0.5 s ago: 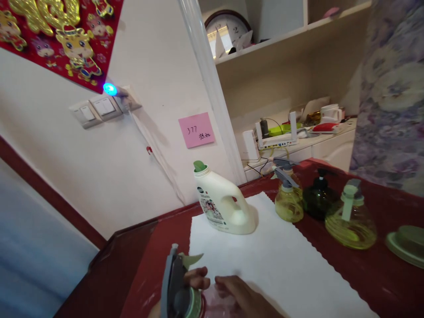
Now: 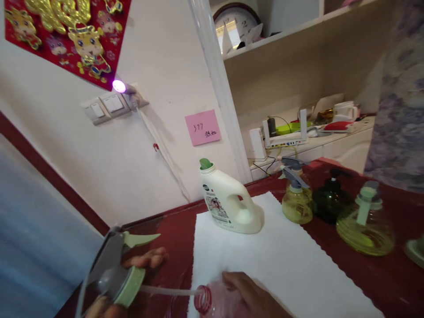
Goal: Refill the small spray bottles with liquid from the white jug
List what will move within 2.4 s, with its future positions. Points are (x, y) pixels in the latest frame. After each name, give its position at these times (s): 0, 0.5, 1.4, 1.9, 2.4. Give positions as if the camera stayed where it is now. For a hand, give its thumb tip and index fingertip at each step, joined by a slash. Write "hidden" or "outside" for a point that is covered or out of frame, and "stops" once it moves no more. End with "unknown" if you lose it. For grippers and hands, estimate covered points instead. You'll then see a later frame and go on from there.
pink translucent spray bottle: (222, 303) (232, 301) (237, 282) (230, 280) (201, 261)
right hand: outside/(216, 278) outside/(232, 263) (247, 312)/(240, 250) unknown

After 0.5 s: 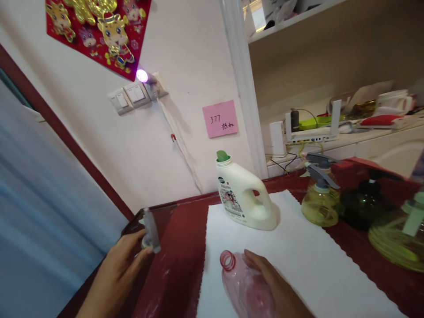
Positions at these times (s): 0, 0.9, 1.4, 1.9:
pink translucent spray bottle: (245, 288) (250, 271) (244, 269) (213, 248)
right hand: outside/(245, 254) (258, 301)/(253, 243) unknown

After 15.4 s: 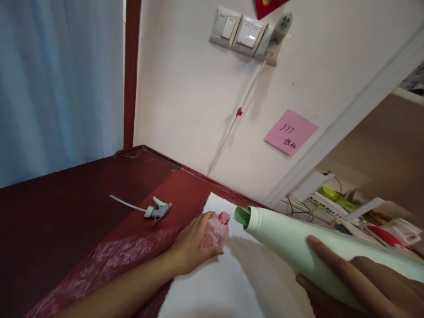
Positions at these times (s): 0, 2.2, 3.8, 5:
grey and green spray head with tube: (158, 210) (158, 210) hidden (250, 206)
white jug with green spout: hidden (279, 242) (318, 242) (318, 242)

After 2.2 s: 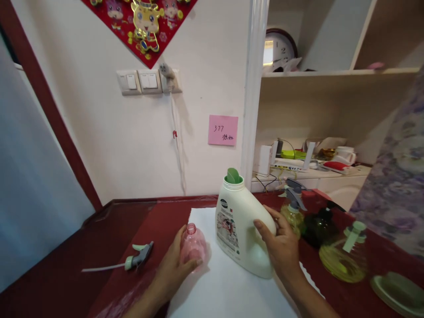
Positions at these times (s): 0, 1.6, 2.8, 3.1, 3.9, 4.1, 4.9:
grey and green spray head with tube: (139, 257) hidden (197, 214) (195, 216) (190, 222) stops
white jug with green spout: (243, 226) (247, 213) stops
right hand: (256, 218)/(262, 208) (191, 267)/(200, 229) (192, 266)/(200, 229) (192, 267)/(199, 230) (194, 215)/(190, 217) (192, 219)/(190, 221) (193, 223)/(189, 222)

